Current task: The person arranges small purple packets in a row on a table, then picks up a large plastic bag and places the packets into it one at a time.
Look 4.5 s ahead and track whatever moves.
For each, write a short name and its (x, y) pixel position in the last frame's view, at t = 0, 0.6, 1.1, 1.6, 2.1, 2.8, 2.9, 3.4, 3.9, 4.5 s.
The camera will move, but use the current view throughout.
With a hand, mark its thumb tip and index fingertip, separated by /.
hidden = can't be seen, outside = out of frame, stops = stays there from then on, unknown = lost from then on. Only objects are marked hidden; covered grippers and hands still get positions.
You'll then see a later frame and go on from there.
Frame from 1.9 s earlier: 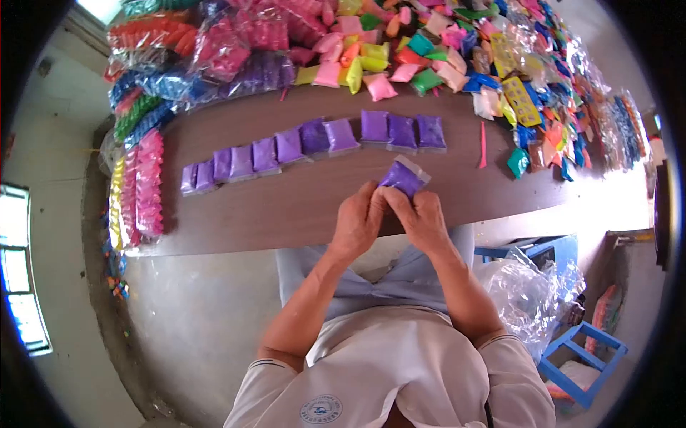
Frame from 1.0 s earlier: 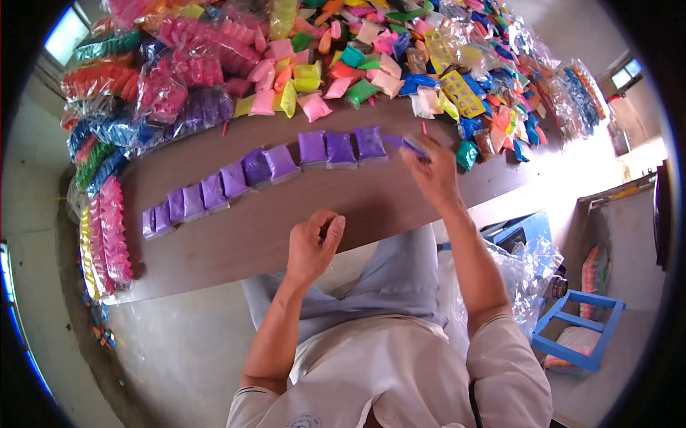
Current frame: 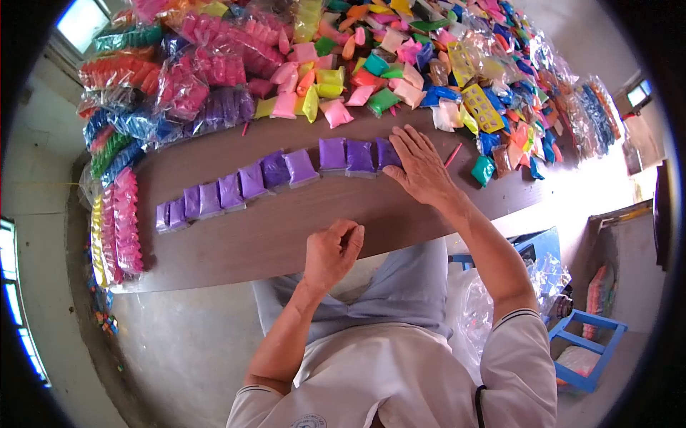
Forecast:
large clear plastic bag: (485, 61) (485, 61) (485, 61) (485, 61) (485, 61) (485, 61) (485, 61) (485, 61) (485, 61) (463, 43)
left hand: (360, 229)/(356, 233) (360, 230)/(355, 231) (357, 232)/(352, 233) (355, 234)/(351, 236) (354, 239)/(353, 228) (361, 246)/(357, 225) (363, 250)/(357, 227) (361, 253)/(364, 238) (365, 237)/(358, 243) (352, 223)/(353, 235)
right hand: (386, 169)/(396, 134) (375, 171)/(378, 135) (326, 168)/(323, 138) (277, 182)/(270, 154) (229, 205)/(220, 172) (191, 220)/(184, 185) (191, 219)/(183, 185) (175, 243)/(167, 208) (461, 134)/(474, 116) (502, 88)/(500, 70)

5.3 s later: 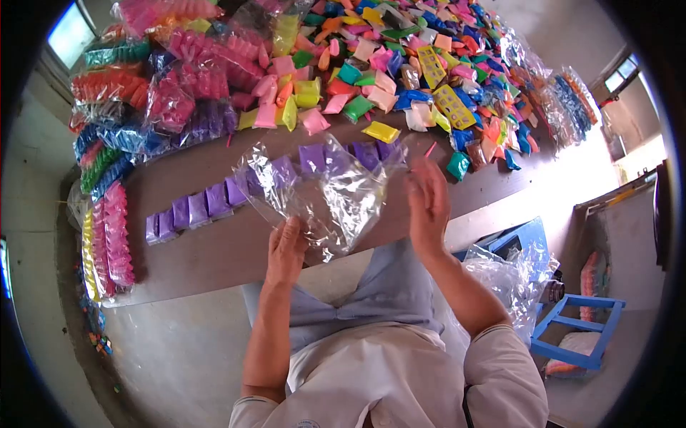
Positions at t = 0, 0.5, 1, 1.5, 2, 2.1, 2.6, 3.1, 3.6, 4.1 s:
large clear plastic bag: (322, 200) (308, 194) (307, 195) (311, 196) (304, 194) (304, 195) (317, 201) (315, 199) (300, 190) (312, 197)
clear plastic bag: hidden hidden (378, 160) (414, 168) (528, 79) (521, 68) outside (322, 39) (317, 54) (317, 54)
left hand: (293, 219)/(311, 221) (290, 216)/(306, 217) (280, 216)/(300, 207) (292, 219)/(310, 231) (282, 216)/(293, 232) (283, 216)/(295, 232) (283, 219)/(299, 234) (281, 222)/(300, 233) (273, 216)/(294, 225) (287, 223)/(305, 237)
right hand: (408, 188)/(418, 162) (398, 166)/(360, 162) (400, 176)/(391, 178) (464, 165)/(460, 160) (549, 107)/(549, 101) (542, 100)/(541, 94) (390, 35)/(387, 23) (347, 69)/(350, 48) (392, 208)/(375, 198) (407, 189)/(400, 190)

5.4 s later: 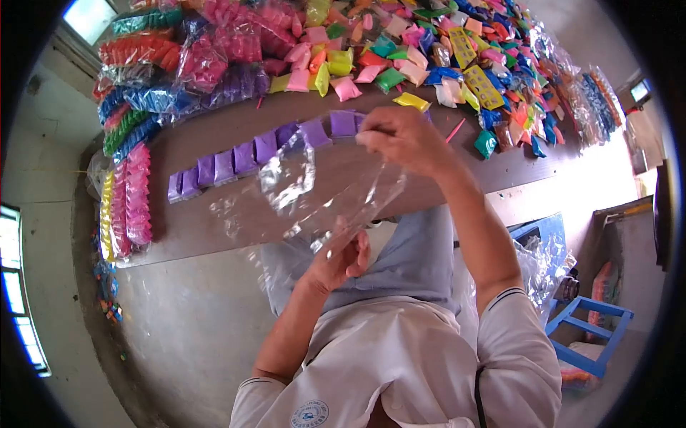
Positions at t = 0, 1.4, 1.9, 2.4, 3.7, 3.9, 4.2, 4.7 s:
large clear plastic bag: (311, 198) (372, 222) (360, 192) (361, 187) (388, 171) (385, 176) (379, 200) (377, 189)
left hand: (340, 220)/(360, 249) (313, 202)/(314, 198) (275, 193)/(281, 192) (288, 193)/(291, 192) (307, 210)/(309, 212) (310, 203)/(312, 204) (301, 198)/(307, 198) (300, 187)/(307, 189)
right hand: (361, 145)/(362, 144) (447, 237)/(451, 229) (443, 195)/(448, 186) (440, 184)/(438, 173) (342, 238)/(340, 230) (342, 242)/(340, 234) (346, 241)/(341, 227) (415, 228)/(408, 190)

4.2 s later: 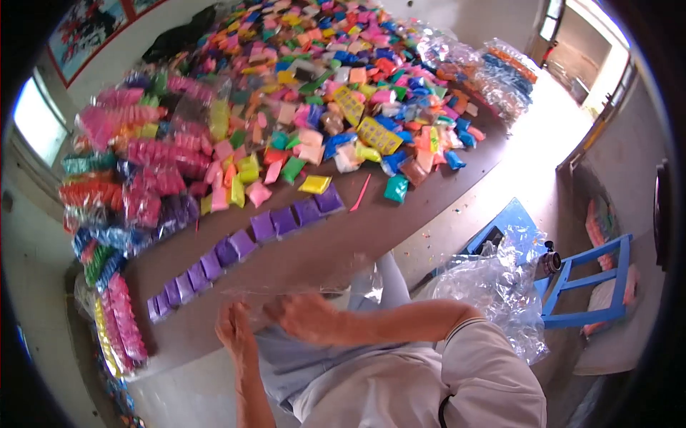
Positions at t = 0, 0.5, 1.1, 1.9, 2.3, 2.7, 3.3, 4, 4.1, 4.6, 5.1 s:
purple packet: (328, 200) (328, 200) (328, 200) (324, 199) (309, 202) (303, 203) (424, 265) (282, 295) (287, 293) (290, 289) (283, 296)
purple packet: (307, 211) (307, 211) (307, 211) (307, 211) (307, 211) (305, 210) (426, 275) (282, 300) (286, 299) (289, 295) (277, 301)
large clear plastic bag: (305, 284) (298, 277) (303, 264) (302, 269) (312, 268) (307, 266) (289, 278) (288, 254) (288, 255) (305, 247) (300, 254)
left hand: (239, 304)/(245, 301) (237, 294)/(245, 293) (244, 296)/(246, 289) (241, 317)/(243, 303) (252, 322)/(252, 307) (251, 318)/(249, 305) (241, 305)/(253, 305) (252, 303)/(259, 296) (249, 303)/(257, 296) (261, 296)/(265, 288) (250, 292)/(264, 288)
right hand: (292, 324)/(285, 314) (343, 297)/(327, 267) (284, 323)/(284, 316) (333, 208)/(316, 189) (320, 212)/(304, 193) (308, 218)/(294, 195) (411, 272)/(396, 225) (282, 298)/(283, 285) (283, 297)/(287, 285) (286, 297)/(295, 287) (272, 306)/(283, 295)

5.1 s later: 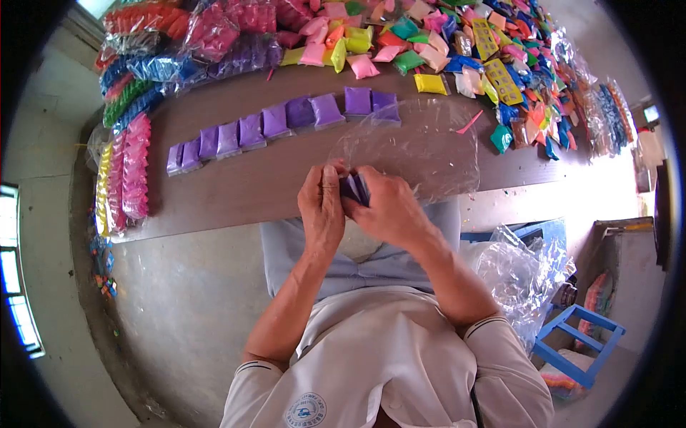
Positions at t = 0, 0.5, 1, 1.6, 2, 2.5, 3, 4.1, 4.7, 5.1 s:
purple packet: (357, 188) (352, 192) (355, 186) (354, 196) (357, 195) (354, 199) (353, 196) (359, 197) (374, 186) (350, 174)
purple packet: (349, 190) (353, 199) (354, 194) (352, 202) (354, 201) (352, 205) (351, 202) (358, 203) (371, 192) (348, 178)
large clear plastic bag: (413, 148) (408, 156) (415, 148) (414, 149) (421, 158) (419, 163) (411, 168) (394, 166) (405, 154) (398, 138)
left hand: (331, 167)/(344, 169) (315, 169)/(334, 172) (337, 174)/(341, 175) (342, 180)/(341, 178) (339, 179)/(339, 179) (338, 174)/(340, 180) (330, 174)/(338, 182) (329, 172)/(342, 184) (320, 172)/(340, 178) (321, 158)/(333, 160)
right hand: (347, 195)/(364, 186) (366, 194)/(361, 197) (367, 179)/(358, 184) (363, 176)/(362, 178) (363, 181)/(359, 182) (367, 187)/(355, 185) (364, 180)/(352, 186) (375, 178)/(380, 176) (372, 180)/(382, 160) (349, 183)/(364, 168)

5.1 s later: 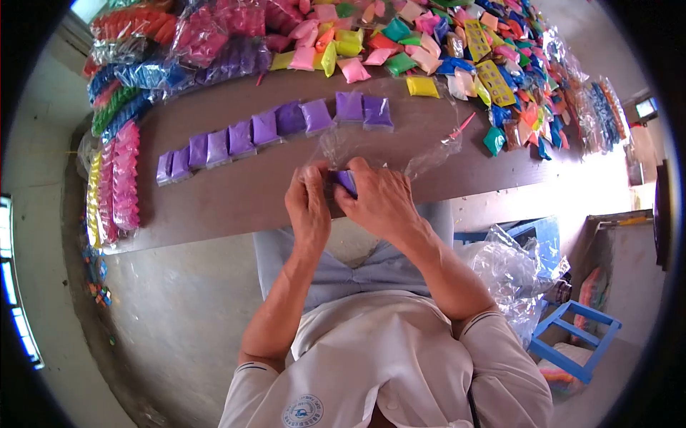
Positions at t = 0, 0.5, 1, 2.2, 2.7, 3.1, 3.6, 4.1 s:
purple packet: (343, 182) (339, 186) (339, 198) (333, 198) (330, 200) (335, 201) (328, 199) (326, 200)
purple packet: (341, 186) (335, 190) (332, 201) (329, 201) (326, 203) (332, 204) (325, 203) (323, 203)
purple packet: (376, 111) (376, 111) (376, 111) (376, 111) (376, 111) (376, 111) (375, 108) (376, 88)
large clear plastic bag: (391, 144) (395, 147) (401, 152) (397, 151) (396, 154) (396, 147) (392, 163) (392, 160)
left hand: (313, 167)/(325, 168) (320, 172)/(329, 170) (312, 175)/(329, 177) (317, 180)/(327, 172) (318, 180)/(326, 176) (327, 183)/(327, 180) (325, 192)/(325, 181) (328, 195)/(328, 185)
right hand: (342, 192)/(357, 176) (339, 200)/(345, 174) (348, 216)/(345, 181) (326, 214)/(322, 177) (333, 210)/(327, 183) (366, 207)/(359, 181) (384, 112)/(381, 95) (376, 105)/(374, 81)

